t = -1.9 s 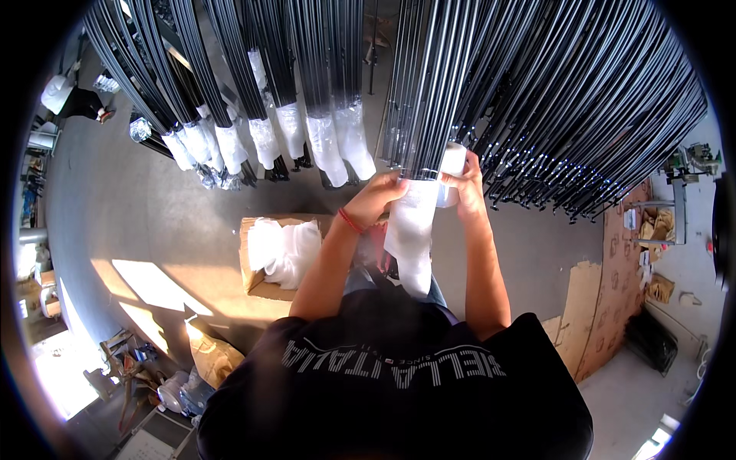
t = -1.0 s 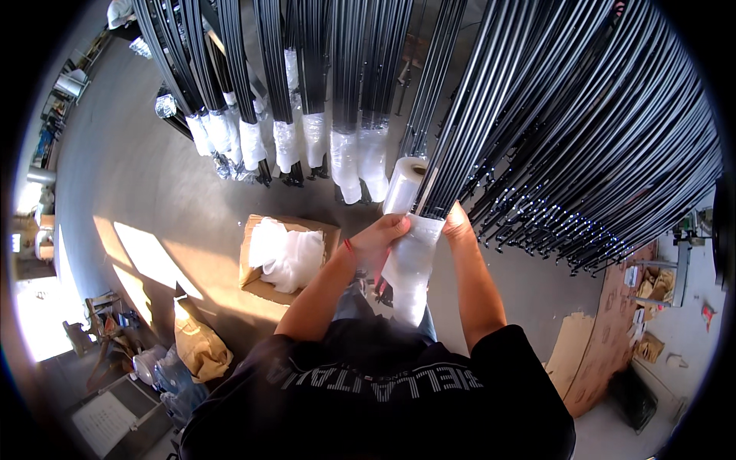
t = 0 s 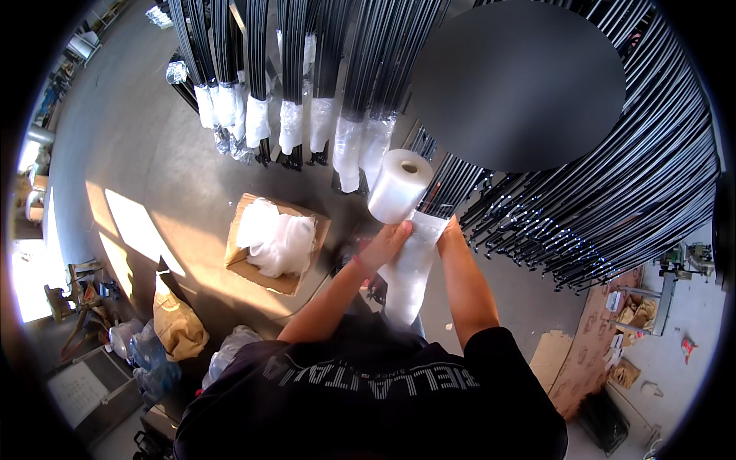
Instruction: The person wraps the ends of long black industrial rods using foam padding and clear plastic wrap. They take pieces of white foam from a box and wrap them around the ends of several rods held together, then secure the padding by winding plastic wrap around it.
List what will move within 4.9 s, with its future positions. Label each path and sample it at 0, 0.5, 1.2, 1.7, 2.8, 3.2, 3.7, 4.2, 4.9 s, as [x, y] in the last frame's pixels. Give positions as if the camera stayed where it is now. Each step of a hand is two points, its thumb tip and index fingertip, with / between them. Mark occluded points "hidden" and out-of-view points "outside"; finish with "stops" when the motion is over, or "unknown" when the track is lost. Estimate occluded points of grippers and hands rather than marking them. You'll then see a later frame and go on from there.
roll of clear plastic wrap: [399, 186] [392, 198] [398, 203] [406, 210] [446, 292] [468, 284] [489, 294] [492, 250] [367, 204]
bundle of black rods with foam-wrapped end: [440, 201] [439, 204] [471, 187] [490, 165] [476, 161] [499, 191] [499, 191] [461, 200] [428, 191]
left hand: [409, 224]/[422, 233] [389, 221]/[351, 181] [404, 213]/[393, 192] [404, 210]/[410, 196] [435, 314]/[444, 260] [459, 311]/[468, 256] [462, 250]/[464, 224] [447, 215]/[456, 224] [385, 166]/[371, 114]
right hand: [425, 191]/[413, 186] [416, 187]/[405, 183] [437, 214]/[477, 188] [452, 220]/[444, 212] [431, 197]/[431, 202] [520, 233]/[527, 216] [508, 302]/[518, 276] [505, 244]/[496, 233] [394, 183]/[382, 179]

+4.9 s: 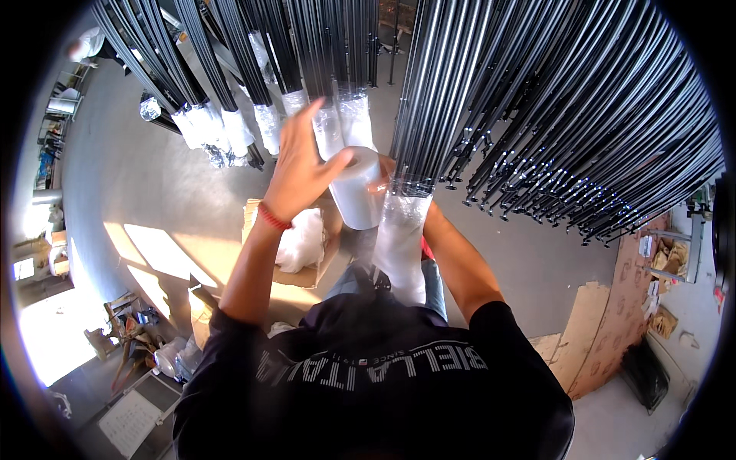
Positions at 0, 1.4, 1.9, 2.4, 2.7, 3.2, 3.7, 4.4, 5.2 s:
roll of clear plastic wrap: [358, 187] [337, 217] [355, 223] [390, 241] [449, 335] [344, 264] [345, 261] [345, 254] [363, 221]
bundle of black rods with foam-wrapped end: [419, 161] [416, 160] [420, 157] [421, 158] [411, 157] [418, 161] [416, 155] [424, 122] [406, 133]
left hand: [349, 151]/[320, 102] [334, 244]/[363, 187] [350, 244]/[371, 190] [381, 279]/[400, 209] [425, 363]/[474, 312] [342, 310]/[356, 229] [347, 300]/[354, 230] [346, 280]/[354, 227] [361, 244]/[374, 189]
right hand: [379, 160]/[369, 159] [387, 203]/[381, 183] [389, 200]/[386, 180] [388, 196]/[385, 189] [382, 191]/[376, 187] [403, 142]/[398, 189] [385, 142]/[397, 176] [410, 150]/[401, 140] outside

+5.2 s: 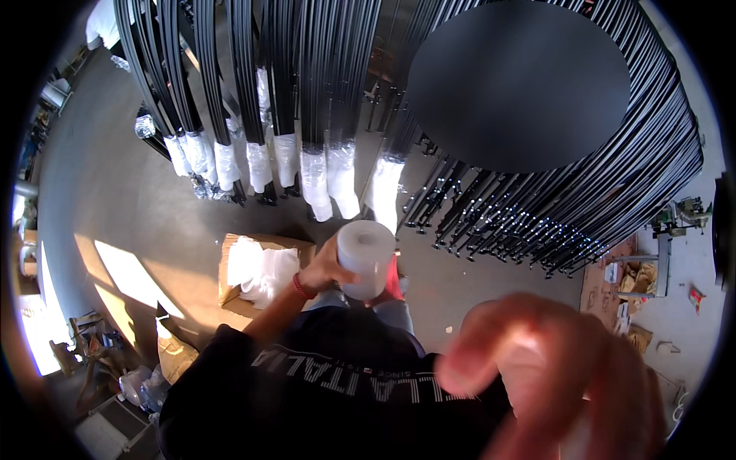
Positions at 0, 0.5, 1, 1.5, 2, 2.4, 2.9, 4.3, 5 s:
roll of clear plastic wrap: [365, 260] [387, 269] [402, 270] [398, 284] [382, 281] stops
white foam sheet: hidden hidden hidden hidden hidden hidden [282, 280] [425, 285] [455, 210]
bunch of bare black rods: hidden hidden hidden hidden hidden hidden hidden [488, 148] [517, 84]
left hand: [358, 280]/[372, 232] [381, 291]/[398, 237] [404, 287]/[410, 243] [401, 301]/[391, 273] [377, 302]/[377, 292] [358, 296]/[360, 288] [286, 277]/[287, 268] [426, 214]/[432, 177] [483, 120]/[488, 106]

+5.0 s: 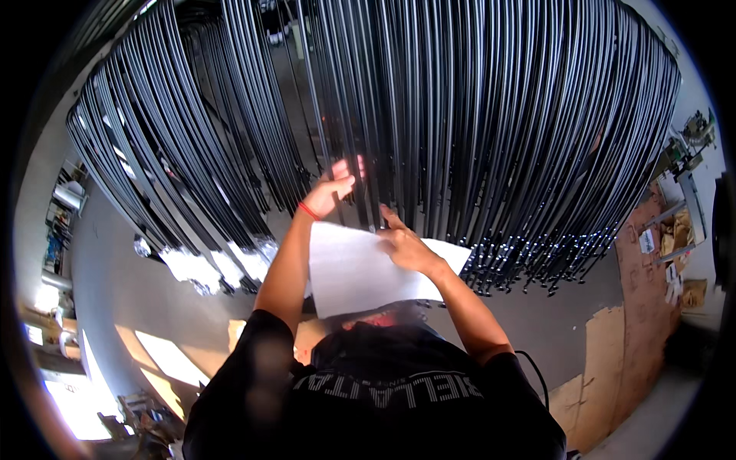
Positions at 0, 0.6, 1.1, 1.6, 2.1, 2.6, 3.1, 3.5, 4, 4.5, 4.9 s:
white foam sheet: [366, 270] [358, 248] [352, 265] [334, 260] [340, 283] [381, 291] [393, 295] [379, 290] [425, 329] [387, 332] [383, 335]
bunch of bare black rods: [362, 127] [360, 95] [350, 85] [322, 87] [329, 152] [364, 208] [370, 220] [368, 219] [366, 229] [365, 251] [361, 241]
left hand: [356, 178]/[365, 157] [371, 175]/[378, 170] [358, 196]/[377, 173] [348, 187]/[361, 169] [346, 221]/[362, 206] [342, 272]/[349, 266] [367, 275]/[375, 259] [378, 281]/[390, 269] [369, 270]/[382, 277] [375, 276]/[392, 274] [368, 286]/[376, 278]
right hand: [387, 243]/[381, 237] [376, 229]/[377, 223] [372, 247]/[368, 243] [348, 236]/[343, 234] [354, 269]/[352, 266] [391, 278]/[374, 273] [408, 285]/[389, 277] [403, 285]/[396, 280] [413, 312]/[419, 310] [388, 312]/[395, 311] [376, 309]/[379, 300]

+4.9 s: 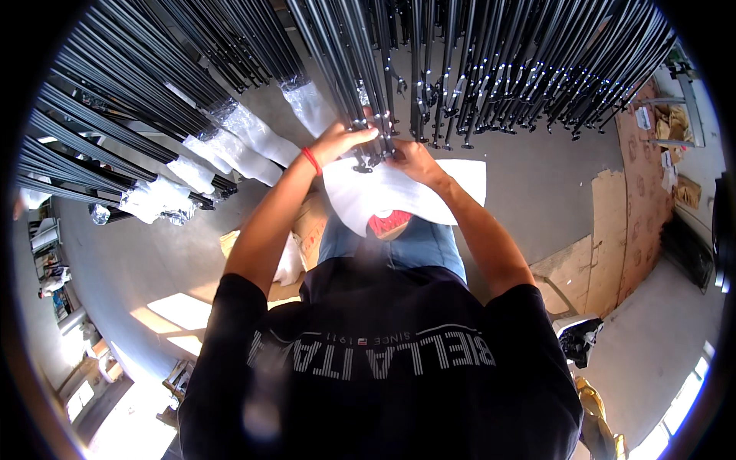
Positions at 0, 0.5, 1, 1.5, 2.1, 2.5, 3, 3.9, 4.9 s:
white foam sheet: [403, 193] [400, 189] [383, 192] [378, 181] [381, 183] [385, 152] [412, 138] [422, 150] [424, 137]
bunch of bare black rods: [351, 75] [326, 78] [319, 85] [306, 75] [292, 72] [300, 36] [341, 9] [345, 6] [339, 3]
left hand: [374, 129]/[380, 119] [355, 147]/[333, 148] [345, 155]/[321, 148] [342, 160]/[331, 153] [340, 162]/[331, 155] [337, 162]/[318, 155] [357, 141]/[364, 134] [333, 160]/[335, 166] [346, 141]/[357, 147]
right hand: [386, 162]/[387, 150] [365, 166]/[362, 156] [361, 170]/[356, 169] [363, 156]/[361, 153] [387, 154]/[380, 154] [326, 130]/[333, 128] [353, 127]/[348, 125] [355, 132]/[349, 136] [355, 122]/[354, 131]

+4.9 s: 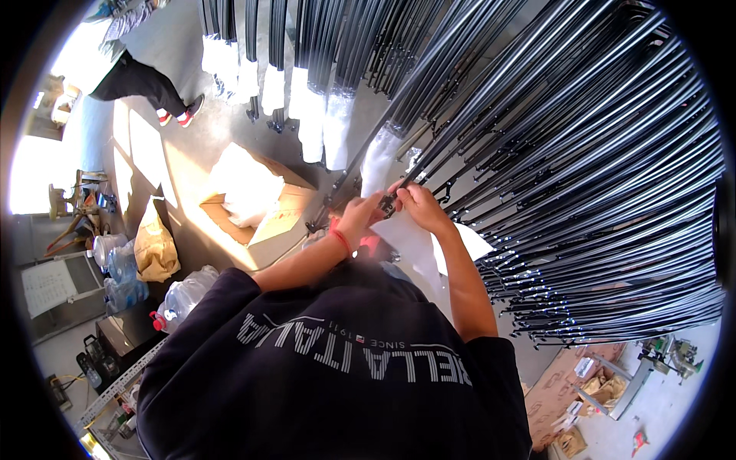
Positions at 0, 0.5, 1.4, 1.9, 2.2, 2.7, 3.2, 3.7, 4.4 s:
white foam sheet: [423, 244] [403, 246] [410, 251] [415, 250] [438, 249] [443, 218] [446, 199] [440, 213] [454, 230]
bunch of bare black rods: [477, 118] [475, 115] [477, 125] [478, 131] [509, 140] [497, 82] [508, 58] [511, 68] [488, 117]
left hand: [381, 195]/[381, 204] [383, 191]/[397, 204] [394, 225]/[387, 208] [390, 223]/[392, 204] [356, 180]/[352, 155] [430, 137]/[433, 134] [468, 125]/[459, 116] [459, 133]/[455, 128] [450, 199]/[463, 193]
right hand: [398, 192]/[391, 195] [396, 186]/[391, 189] [407, 192]/[401, 197] [412, 193]/[407, 196] [439, 199]/[441, 186] [441, 161]/[459, 136] [457, 127]/[450, 126] [444, 142]/[443, 124] [469, 163]/[453, 152]

